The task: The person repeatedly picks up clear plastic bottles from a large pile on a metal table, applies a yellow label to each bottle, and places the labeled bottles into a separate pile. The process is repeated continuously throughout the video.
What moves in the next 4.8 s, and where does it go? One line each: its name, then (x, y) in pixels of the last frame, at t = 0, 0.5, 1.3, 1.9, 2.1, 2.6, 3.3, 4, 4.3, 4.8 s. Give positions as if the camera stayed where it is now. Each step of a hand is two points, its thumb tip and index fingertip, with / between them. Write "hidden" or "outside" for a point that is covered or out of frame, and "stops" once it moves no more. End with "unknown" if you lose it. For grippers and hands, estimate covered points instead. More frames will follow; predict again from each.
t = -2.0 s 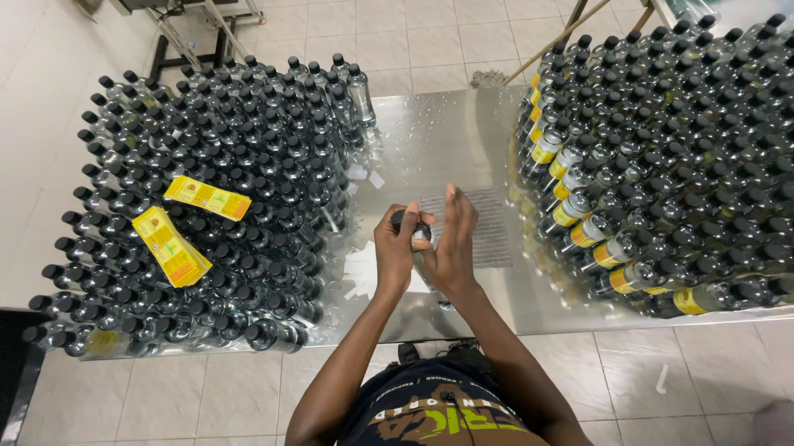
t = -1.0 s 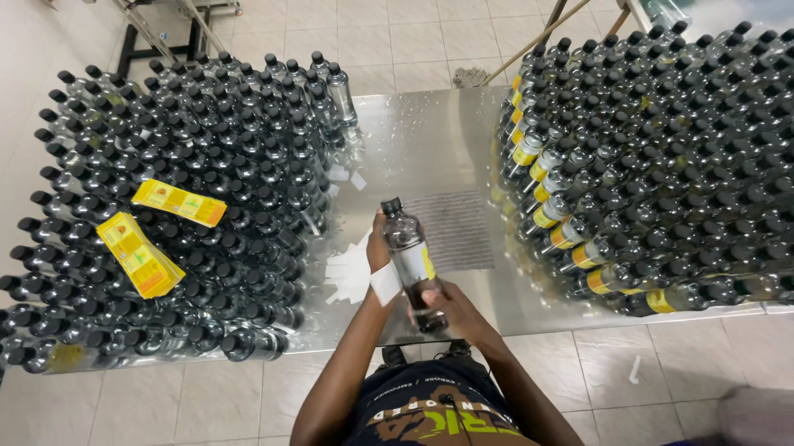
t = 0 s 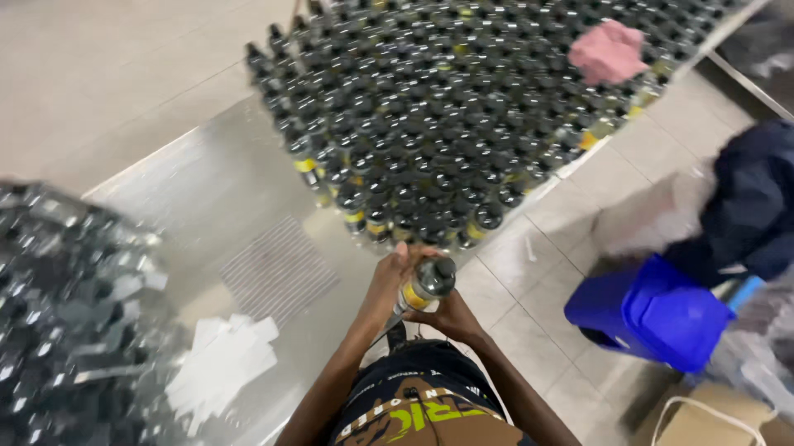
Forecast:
clear bottle with black cap and yellow label: (421, 289) (459, 264) (455, 250) stops
clear bottle with black cap: hidden hidden hidden (81, 381) (81, 381) (100, 352) (275, 270) (221, 303) stops
yellow label: hidden hidden hidden hidden hidden hidden outside (214, 284) (253, 270) (266, 280)
white label backing paper: hidden hidden hidden hidden hidden hidden hidden (214, 284) (253, 270) (266, 280)
left hand: (399, 243)/(434, 247) (333, 286)/(351, 287) (285, 333)/(301, 328) outside outside outside outside (212, 290)/(200, 283) (240, 274)/(231, 266) (259, 275)/(245, 264)
right hand: (404, 319)/(408, 286) (438, 270)/(459, 254) (452, 285)/(477, 276) (225, 344)/(222, 332) (157, 369)/(145, 344) (118, 369)/(117, 335) (272, 279)/(297, 264) (211, 302)/(194, 276) (245, 285)/(235, 259) (252, 269)/(249, 261)

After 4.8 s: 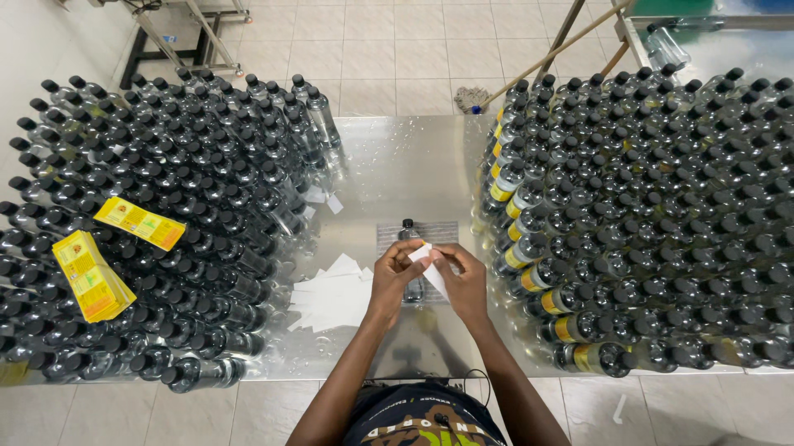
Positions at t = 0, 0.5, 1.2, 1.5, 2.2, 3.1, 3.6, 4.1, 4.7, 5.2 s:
yellow label: (431, 268) (410, 257) (410, 261) (418, 260) (411, 284) (413, 240) (390, 266) (409, 278) (413, 265) (414, 260)
white label backing paper: (431, 268) (408, 254) (410, 261) (418, 260) (397, 258) hidden hidden hidden hidden hidden
left hand: (427, 260)/(419, 244) (390, 243)/(389, 224) (398, 248)/(391, 230) (396, 260)/(398, 244) (379, 253)/(389, 252) (367, 263)/(391, 266) (384, 267)/(388, 268) (400, 277)/(400, 283) (400, 261)/(396, 266) (403, 257)/(398, 262)
right hand: (432, 253)/(430, 245) (437, 259)/(432, 257) (435, 247)/(429, 244) (434, 251)/(429, 246) (416, 259)/(410, 252) (430, 243)/(421, 235) (435, 272)/(421, 269) (427, 282)/(429, 284) (428, 260)/(432, 264) (428, 255)/(432, 259)

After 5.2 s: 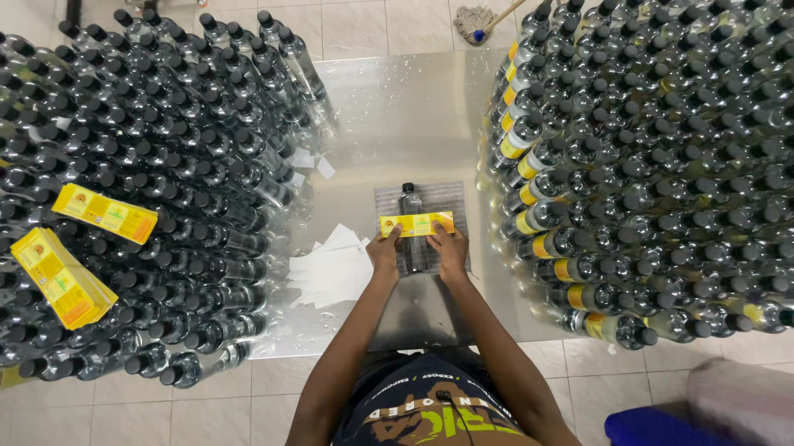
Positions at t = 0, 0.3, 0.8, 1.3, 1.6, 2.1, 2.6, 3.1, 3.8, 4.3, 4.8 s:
clear bottle with black cap: (413, 227) (413, 227) (413, 227) (413, 227) (413, 227) (413, 227) (398, 272) (413, 278) (385, 248) (419, 269) (384, 269)
yellow label: (417, 224) (416, 222) (414, 223) (414, 225) (413, 228) (416, 226) (400, 283) (412, 286) (399, 264) (421, 269) (393, 273)
left hand: (405, 221)/(399, 226) (405, 221)/(398, 226) (402, 222)/(395, 227) (402, 225)/(395, 229) (405, 224)/(400, 229) (394, 227)/(389, 227) (373, 203)/(381, 212) (417, 206)/(414, 221) (371, 187)/(376, 201) (375, 189)/(403, 198) (344, 203)/(384, 206)
right hand: (432, 220)/(436, 221) (431, 219)/(434, 222) (430, 221)/(432, 223) (428, 224)/(432, 224) (425, 224)/(431, 227) (412, 242)/(451, 222) (424, 274)/(396, 242) (423, 240)/(450, 178) (384, 257)/(421, 197) (448, 278)/(405, 298) (394, 289)/(393, 286)

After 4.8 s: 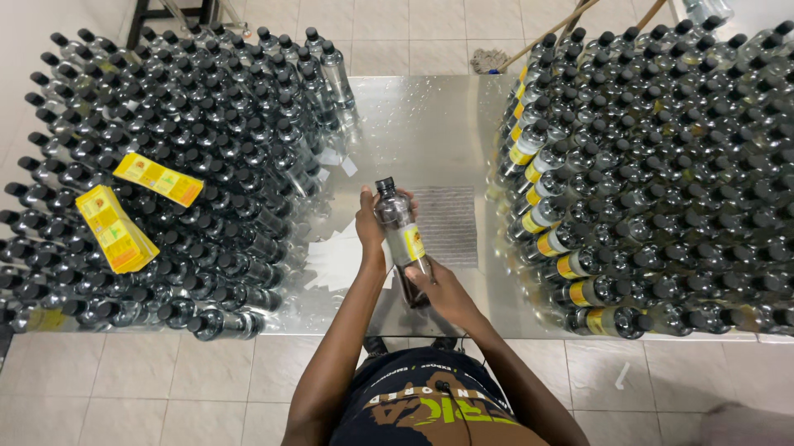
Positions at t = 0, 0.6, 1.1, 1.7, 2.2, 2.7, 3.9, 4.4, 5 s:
clear bottle with black cap: (404, 243) (403, 234) (457, 248) (518, 178) (515, 174) stops
yellow label: (413, 242) (409, 240) (457, 250) (491, 211) (512, 185) (512, 174) stops
clear bottle with black cap: hidden hidden hidden hidden hidden hidden (379, 203) (433, 223) (426, 222)
yellow label: hidden hidden hidden hidden hidden hidden (164, 174) (164, 178) (381, 218)
left hand: (372, 185)/(406, 193) (355, 198)/(391, 191) (453, 221)/(451, 202) (526, 187)/(521, 147) (519, 184)/(511, 151) (463, 215)/(451, 190) (211, 208)/(203, 184) (184, 195)/(184, 188) (356, 219)/(349, 208)
right hand: (411, 268)/(408, 269) (403, 270)/(432, 243) (451, 282)/(450, 266) (497, 312)/(509, 295) (477, 297)/(483, 276) (447, 300)/(450, 282) (360, 200)/(392, 195) (414, 219)/(443, 222) (403, 230)/(412, 206)

